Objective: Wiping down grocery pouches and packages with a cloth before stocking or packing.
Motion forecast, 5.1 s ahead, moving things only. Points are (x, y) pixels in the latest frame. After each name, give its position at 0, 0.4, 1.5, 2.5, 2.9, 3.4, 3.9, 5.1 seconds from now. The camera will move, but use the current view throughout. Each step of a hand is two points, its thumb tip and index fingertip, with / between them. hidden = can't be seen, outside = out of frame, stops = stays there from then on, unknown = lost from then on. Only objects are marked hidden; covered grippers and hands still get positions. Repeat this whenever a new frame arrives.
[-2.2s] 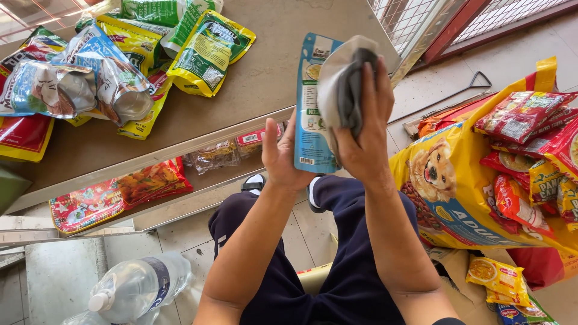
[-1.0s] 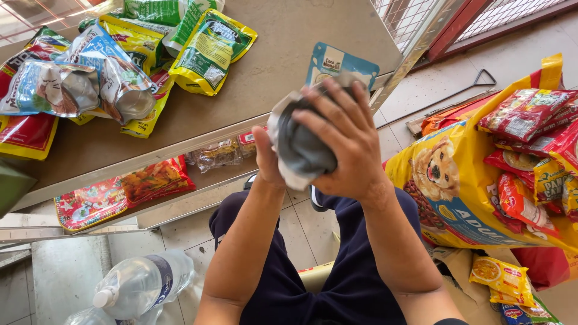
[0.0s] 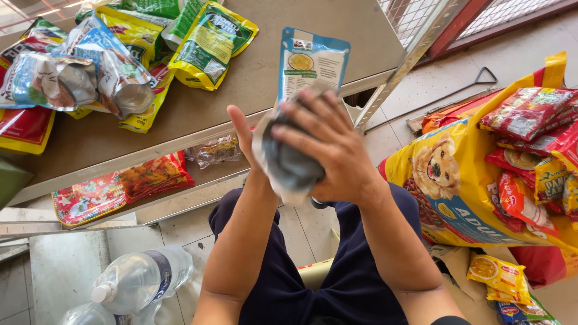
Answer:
blue Coco Mama coconut milk pouch: (309, 90) (310, 93) (328, 104) (369, 92) outside outside outside outside
blue Coco Mama coconut milk pouch: (110, 63) (110, 63) (110, 63) (110, 63) (110, 63) (110, 63) (110, 63) (44, 32)
gray and white wiping cloth: (291, 152) (295, 154) (371, 117) (403, 122) (413, 123) (410, 122) (406, 120) (376, 118)
left hand: (232, 115)/(304, 91) (232, 113)/(301, 90) (336, 125)/(305, 79) (371, 125)/(348, 93) (343, 7)/outside outside outside (99, 50)/(73, 42)
right hand: (288, 173)/(273, 130) (295, 173)/(285, 126) (345, 126)/(357, 104) (404, 112)/(407, 111) (426, 111)/(419, 109) (420, 107)/(412, 104) (418, 107)/(411, 105) (377, 103)/(385, 97)

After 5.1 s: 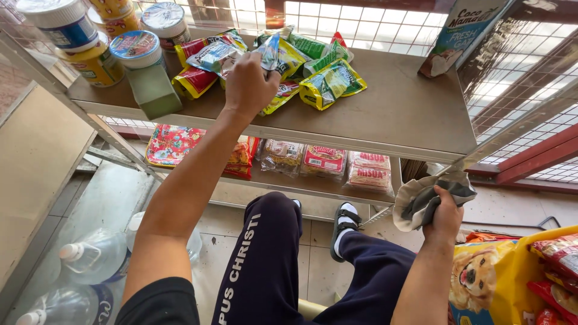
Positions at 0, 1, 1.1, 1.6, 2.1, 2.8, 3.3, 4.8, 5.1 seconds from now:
blue Coco Mama coconut milk pouch: (266, 56) (438, 175) (436, 180) (426, 179) (429, 179) (405, 156) (420, 171) (402, 182) (404, 180)
gray and white wiping cloth: (430, 199) (455, 211) (451, 214) (450, 210) (452, 209) (403, 181) (403, 179) (392, 187) (390, 185)
left hand: (274, 74)/(264, 66) (413, 221)/(411, 175) (415, 216)/(402, 175) (406, 219)/(400, 193) (400, 209)/(407, 182) (359, 167)/(396, 161) (355, 170)/(401, 171) (340, 168)/(396, 176) (338, 172)/(391, 181)
right hand: (436, 186)/(444, 186) (426, 193)/(437, 189) (426, 196)/(437, 191) (422, 198)/(435, 190) (444, 200)/(440, 188) (389, 199)/(394, 176) (380, 193)/(393, 171) (379, 201)/(383, 177) (371, 203)/(381, 177)

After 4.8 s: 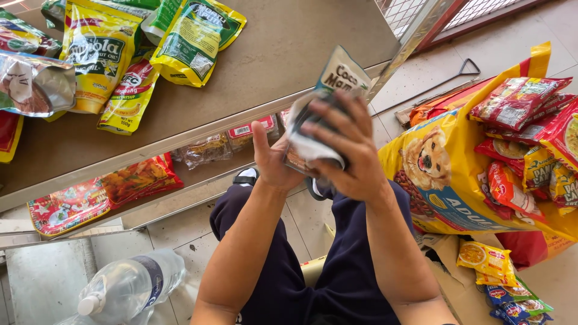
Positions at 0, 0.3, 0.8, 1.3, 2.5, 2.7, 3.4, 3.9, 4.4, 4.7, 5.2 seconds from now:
blue Coco Mama coconut milk pouch: (327, 110) (328, 105) (329, 122) (319, 118) (319, 119) (318, 119) (310, 112) (315, 114) (322, 129) (316, 115) (320, 113)
gray and white wiping cloth: (318, 134) (315, 133) (339, 110) (329, 81) (365, 75) (353, 96) (302, 132) (304, 134) (341, 98) (301, 155) (375, 103)
left hand: (250, 128)/(317, 104) (251, 132)/(314, 111) (248, 129)/(322, 107) (241, 126)/(309, 102) (239, 131)/(306, 105) (239, 137)/(305, 107) (232, 130)/(296, 111) (241, 125)/(306, 112) (254, 133)/(316, 111) (252, 133)/(312, 113) (250, 121)/(306, 98)
right hand: (311, 159)/(303, 125) (303, 167)/(300, 126) (317, 144)/(322, 105) (309, 114)/(312, 74) (358, 80)/(362, 52) (344, 109)/(347, 76) (296, 163)/(280, 127) (291, 168)/(284, 124) (323, 122)/(330, 80) (295, 185)/(268, 158) (374, 109)/(364, 101)

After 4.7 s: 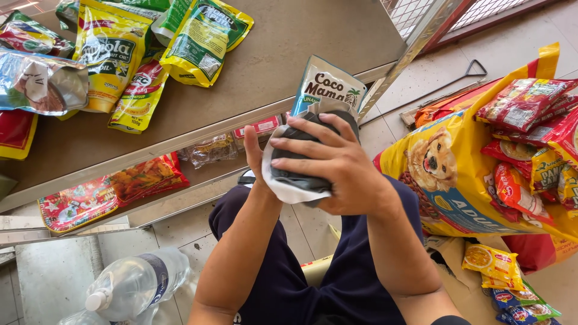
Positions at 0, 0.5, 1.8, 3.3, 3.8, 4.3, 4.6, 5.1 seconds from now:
blue Coco Mama coconut milk pouch: (321, 119) (324, 117) (317, 106) (311, 112) (318, 119) (318, 116) (313, 110) (320, 114)
gray and white wiping cloth: (305, 158) (379, 108) (302, 156) (308, 135) (326, 121) (317, 131) (308, 157) (317, 154)
left hand: (257, 136)/(316, 117) (256, 125)/(311, 102) (239, 123)/(305, 104) (240, 123)/(306, 102) (251, 127)/(310, 101) (249, 128)/(310, 101) (240, 129)/(304, 102) (251, 132)/(313, 107)
right hand: (299, 187)/(273, 161) (378, 113)/(367, 106) (293, 187)/(278, 156) (293, 166)/(291, 122) (305, 141)/(310, 106) (297, 153)/(296, 122) (298, 188)/(282, 164) (307, 185)/(293, 154)

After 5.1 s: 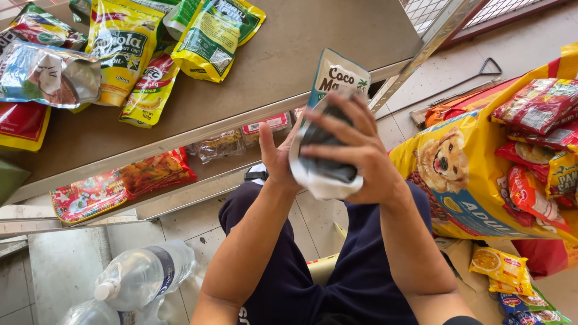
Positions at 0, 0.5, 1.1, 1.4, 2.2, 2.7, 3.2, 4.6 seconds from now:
blue Coco Mama coconut milk pouch: (331, 111) (333, 114) (333, 118) (333, 117) (338, 128) (338, 130) (334, 128) (334, 124)
gray and white wiping cloth: (327, 152) (326, 152) (338, 139) (342, 120) (365, 106) (367, 119) (351, 135) (339, 119)
left hand: (260, 127)/(324, 103) (265, 129)/(322, 102) (264, 124)/(328, 100) (272, 124)/(329, 98) (276, 134)/(338, 111) (275, 135)/(338, 113) (268, 131)/(332, 110) (265, 123)/(331, 108)
right hand: (315, 183)/(302, 151) (317, 186)/(301, 156) (327, 171)/(309, 143) (333, 139)/(318, 116) (353, 122)/(345, 88) (353, 133)/(338, 109) (335, 158)/(318, 137) (321, 138)/(310, 115)

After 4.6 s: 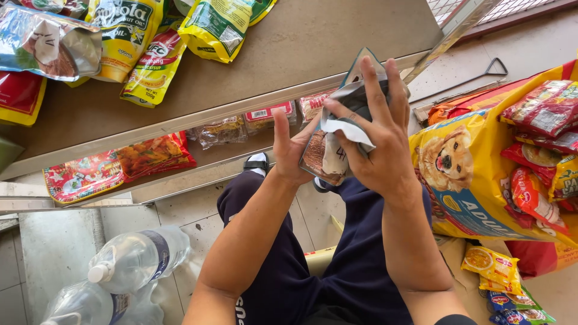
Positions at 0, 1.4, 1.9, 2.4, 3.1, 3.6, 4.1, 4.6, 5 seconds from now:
blue Coco Mama coconut milk pouch: (346, 117) (341, 112) (339, 102) (322, 95) (324, 94) (317, 95) (307, 94) (302, 95) (291, 93)
gray and white wiping cloth: (354, 113) (361, 111) (339, 134) (328, 145) (363, 109) (358, 163) (349, 176) (344, 170) (329, 164)
left hand: (275, 112)/(344, 100) (265, 106)/(339, 92) (257, 103)/(336, 91) (235, 102)/(314, 85) (242, 106)/(321, 85) (244, 108)/(317, 85) (240, 109)/(308, 83) (239, 113)/(302, 82) (234, 111)/(289, 84)
right hand: (333, 131)/(324, 106) (339, 129)/(331, 108) (328, 162)/(315, 125) (324, 180)/(306, 139) (353, 123)/(351, 93) (350, 171)/(332, 146) (344, 179)/(327, 157) (340, 178)/(325, 147) (326, 174)/(321, 138)

